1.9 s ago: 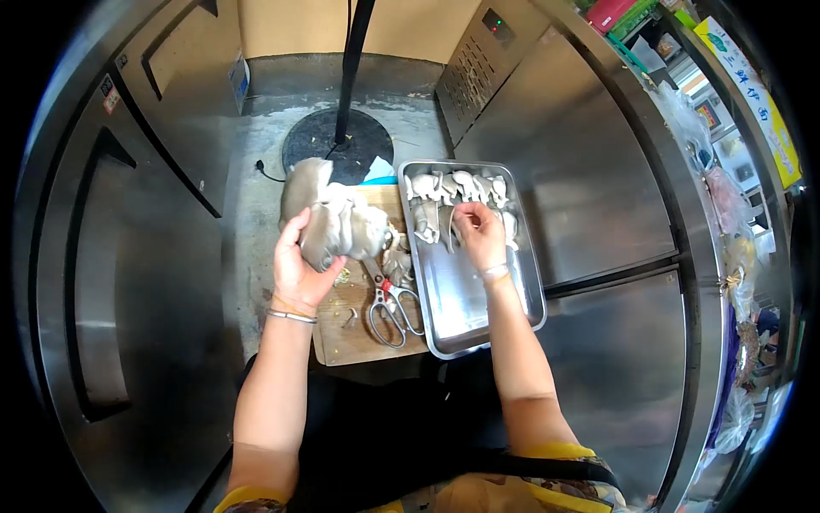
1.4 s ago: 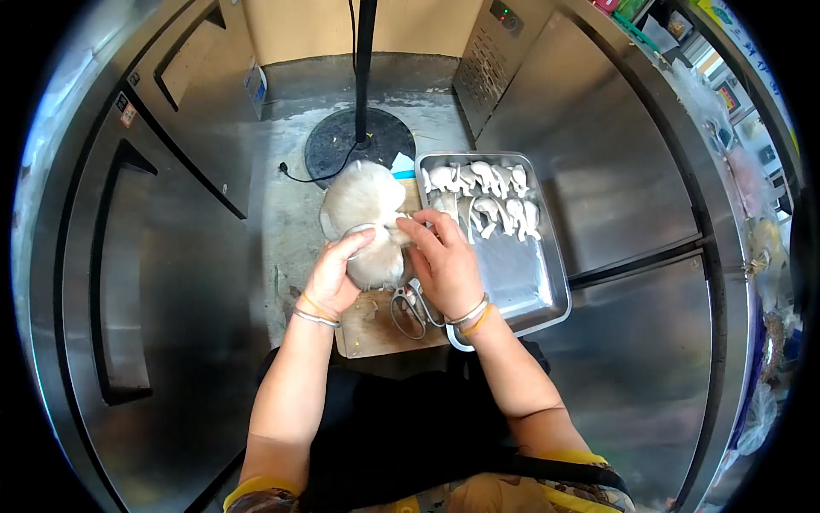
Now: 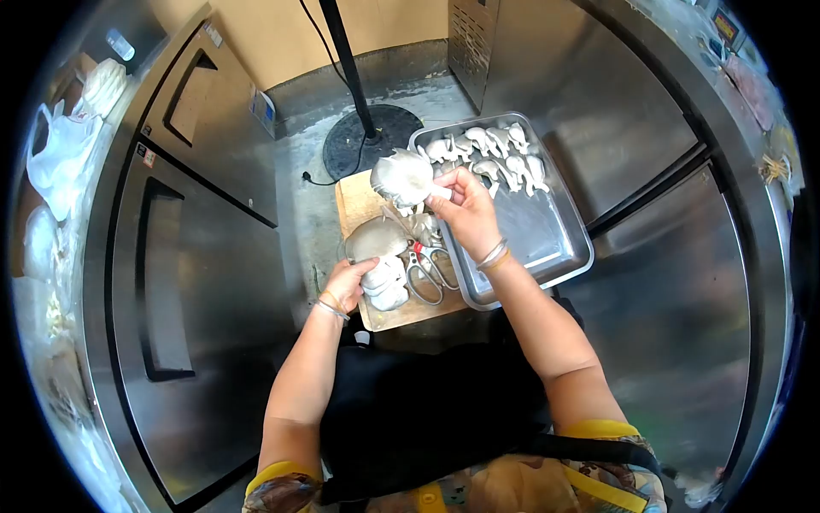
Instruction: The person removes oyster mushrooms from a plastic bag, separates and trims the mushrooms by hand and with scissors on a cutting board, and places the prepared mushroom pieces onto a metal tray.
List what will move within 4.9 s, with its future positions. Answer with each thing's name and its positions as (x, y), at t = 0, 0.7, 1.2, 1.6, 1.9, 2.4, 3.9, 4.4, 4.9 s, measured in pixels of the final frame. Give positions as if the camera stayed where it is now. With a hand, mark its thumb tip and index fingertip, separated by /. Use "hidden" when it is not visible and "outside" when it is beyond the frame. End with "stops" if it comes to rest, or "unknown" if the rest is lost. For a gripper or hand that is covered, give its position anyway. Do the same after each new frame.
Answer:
scissors with red and silver handles: (420, 255) (420, 255) (412, 255) (417, 273) (483, 260) (423, 243) (436, 284) stops
oyster mushroom cluster: (381, 262) (374, 279) stops
medium oyster mushroom cap: (404, 177) (362, 211) (343, 222) (340, 209) (332, 209) (354, 229) (365, 273) (372, 276) (379, 274)
left hand: (376, 261)/(379, 258) (365, 230)/(362, 209) (334, 219)/(337, 213) (332, 215)/(335, 204) (324, 214)/(329, 202) (341, 223)/(349, 212) (361, 274)/(364, 266) (371, 278)/(376, 269) (378, 272)/(385, 267)
right hand: (427, 199)/(436, 188) (383, 232)/(398, 225) (415, 285)/(414, 262) (425, 303)/(439, 264) (456, 299)/(459, 270) (414, 270)/(414, 260) (443, 314)/(442, 303) stops

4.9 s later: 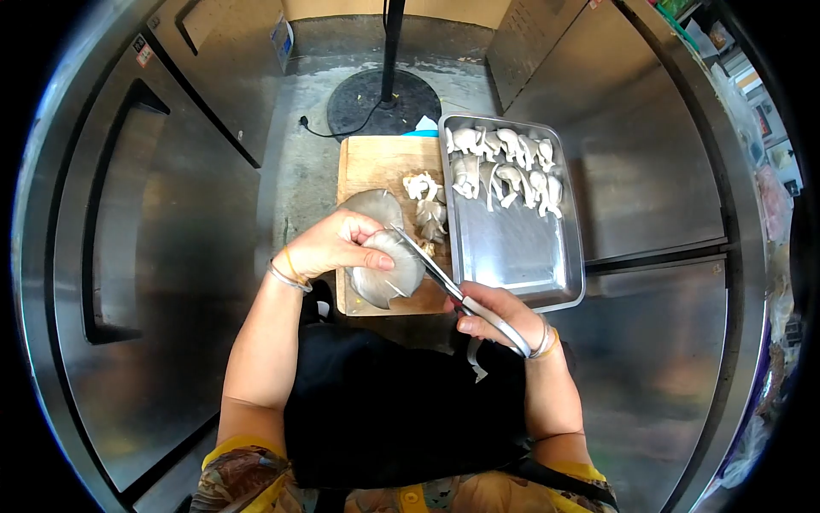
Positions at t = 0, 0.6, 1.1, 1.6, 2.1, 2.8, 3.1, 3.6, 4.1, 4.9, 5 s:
scissors with red and silver handles: (457, 294) (462, 289) (463, 261) (445, 246) (443, 255) (448, 262) (452, 266) (446, 245) (416, 252) (424, 263) (424, 263)
medium oyster mushroom cap: (388, 267) (397, 269) (394, 209) (365, 174) (378, 213) (374, 224) (372, 232) (362, 175) (370, 176) (417, 205) (418, 202)
left hand: (389, 265)/(396, 259) (399, 268)/(402, 261) (386, 207)/(393, 196) (347, 168)/(355, 151) (370, 203)/(382, 185) (370, 213)/(381, 198) (368, 220)/(378, 206) (342, 174)/(354, 152) (359, 179)/(361, 154) (412, 196)/(418, 182) (407, 190)/(415, 178)
right hand: (456, 325)/(455, 314) (458, 323)/(462, 310) (451, 290)/(456, 282) (425, 267)/(428, 257) (432, 285)/(433, 271) (441, 293)/(442, 282) (450, 294)/(456, 277) (427, 273)/(434, 258) (411, 292)/(433, 255) (422, 217)/(428, 203) (428, 213)/(435, 200)

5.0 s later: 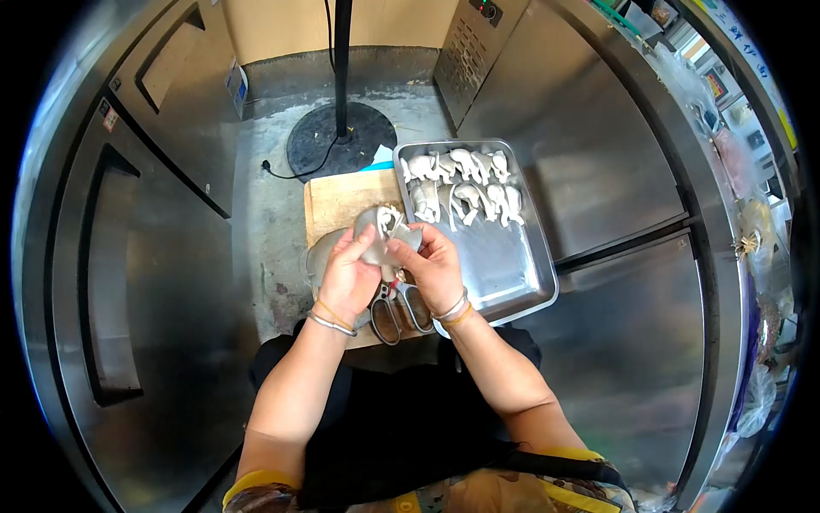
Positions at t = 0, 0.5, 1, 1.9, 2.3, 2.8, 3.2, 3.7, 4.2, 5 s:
scissors with red and silver handles: (395, 294) (395, 294) (395, 294) (387, 281) (385, 288) (413, 309) (400, 300) (411, 300) (434, 300) (425, 303)
medium oyster mushroom cap: (382, 237) (365, 227) (333, 220) (326, 224) (305, 227) (319, 236) (330, 235) (329, 240) (330, 245) (326, 237)
small pale mushroom piece: hidden (403, 228) (448, 212) (357, 224) (335, 226) (352, 240) (362, 242) (360, 251) (360, 260) (357, 248)
left hand: (370, 228)/(376, 215) (367, 231)/(372, 221) (326, 214)/(334, 209) (344, 230)/(340, 208) (322, 232)/(316, 208) (338, 241)/(332, 214) (347, 243)/(344, 217) (349, 250)/(341, 222) (350, 258)/(342, 227) (348, 249)/(340, 222)
right hand: (392, 246)/(396, 233) (389, 245)/(391, 230) (432, 224)/(437, 218) (389, 316)/(395, 298) (397, 315)/(402, 303) (392, 330)/(400, 315) (377, 318)/(387, 307) (391, 327)/(404, 315) (415, 330)/(432, 315) (409, 335)/(418, 317)

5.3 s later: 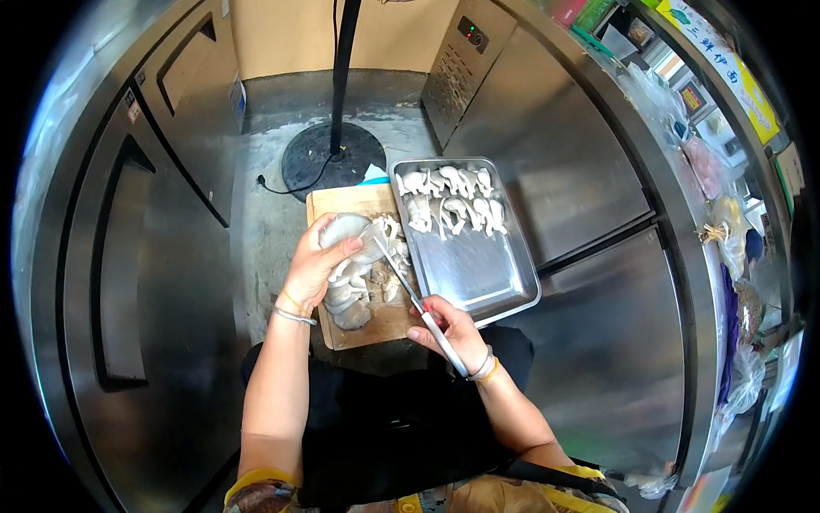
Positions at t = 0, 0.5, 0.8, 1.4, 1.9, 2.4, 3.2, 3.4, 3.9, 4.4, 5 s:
scissors with red and silver handles: (419, 307) (423, 298) (423, 292) (392, 295) (390, 283) stops
medium oyster mushroom cap: (342, 233) (351, 239) (353, 239) (319, 222) (368, 241) (369, 236) (362, 226) (369, 225) (398, 235) (397, 244) (430, 207)
small pale mushroom piece: (370, 244) (381, 254) (383, 253) (339, 215) (396, 242) (444, 211) (417, 205) (421, 203) (421, 203) (421, 203) hidden
left hand: (361, 241)/(352, 219) (370, 252)/(359, 226) (371, 252)/(361, 228) (326, 220)/(324, 212) (380, 247)/(372, 228) (367, 235)/(372, 230) (361, 229)/(358, 222) (366, 230)/(363, 221) (390, 240)/(387, 229) (387, 238)/(390, 235) (365, 232)/(371, 223)
right hand: (409, 335)/(416, 316) (411, 329)/(415, 312) (410, 322)/(418, 309) (392, 315)/(404, 290) (398, 294)/(405, 272) (440, 218)/(445, 221) (416, 221)/(423, 208) (412, 231)/(418, 215) (404, 244)/(404, 239) (398, 251)/(396, 244) (432, 210)/(445, 203)

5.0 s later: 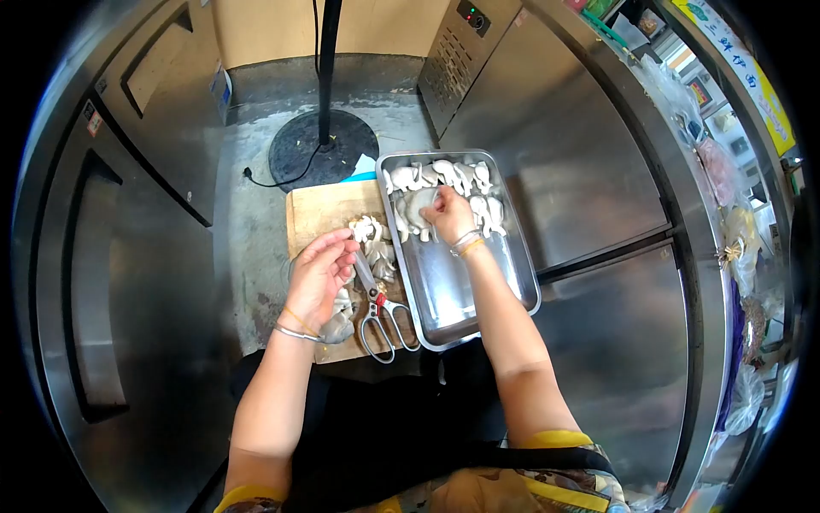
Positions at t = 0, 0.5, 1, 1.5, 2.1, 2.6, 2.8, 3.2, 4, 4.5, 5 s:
oyster mushroom cluster: (338, 312) (338, 312) (338, 312) (318, 302) (319, 319) (325, 317) (337, 321) stops
large grey oyster mushroom cap: hidden hidden hidden hidden (326, 267) (297, 227) (305, 230) (357, 267) (369, 290) (364, 292) (363, 276)
left hand: (342, 244)/(349, 233) (306, 235)/(312, 222) (290, 262)/(283, 250) (312, 267)/(305, 256) (324, 268)/(315, 251) (292, 235)/(289, 217) (296, 242)/(298, 220) (352, 275)/(353, 240) (372, 282)/(371, 267) (369, 278)/(370, 269) (366, 271)/(368, 248)
right hand: (423, 212)/(437, 204) (425, 219)/(429, 207) (357, 303)/(358, 292) (347, 302)/(351, 292) (348, 321)/(333, 300) (355, 320)/(340, 300) (371, 279)/(370, 257) (388, 260)/(386, 247) (382, 284)/(381, 276) (376, 282)/(375, 274) (405, 251)/(401, 237)

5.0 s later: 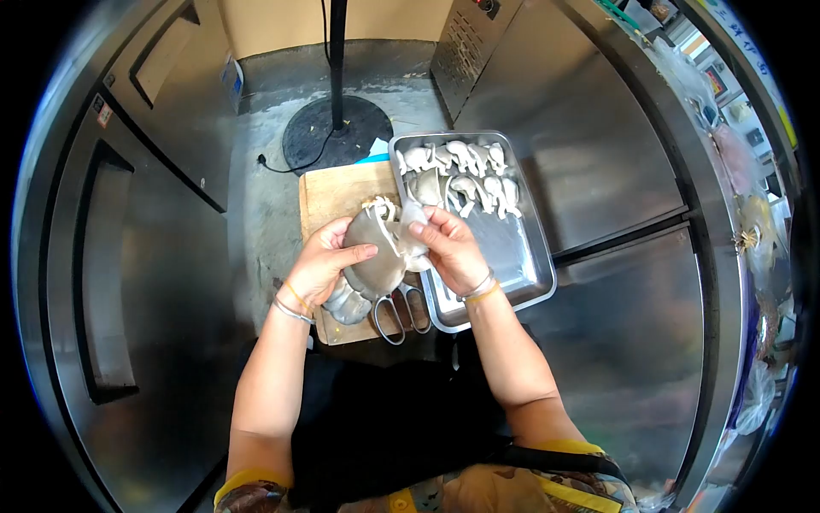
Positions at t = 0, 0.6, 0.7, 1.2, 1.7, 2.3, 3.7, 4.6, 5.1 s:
large grey oyster mushroom cap: (374, 254) (365, 241) (367, 239) (335, 228) (357, 221) (388, 252) (373, 237) (381, 255) (387, 251)
grey and white mushroom wedge: (413, 231) (410, 217) (426, 209) (529, 189) (514, 191) stops
left hand: (376, 249)/(379, 226) (372, 235)/(366, 215) (369, 229)/(363, 212) (322, 217)/(329, 208) (347, 215)/(349, 206) (391, 245)/(390, 229) (374, 228)/(372, 218) (376, 237)/(379, 226) (387, 234)/(385, 224)
right hand: (416, 227)/(413, 213) (399, 234)/(395, 226) (419, 216)/(416, 211) (515, 195)/(522, 193) (517, 194)/(525, 178) (401, 245)/(400, 236) (498, 193)/(500, 194) (428, 326)/(423, 284) (400, 245)/(401, 228)

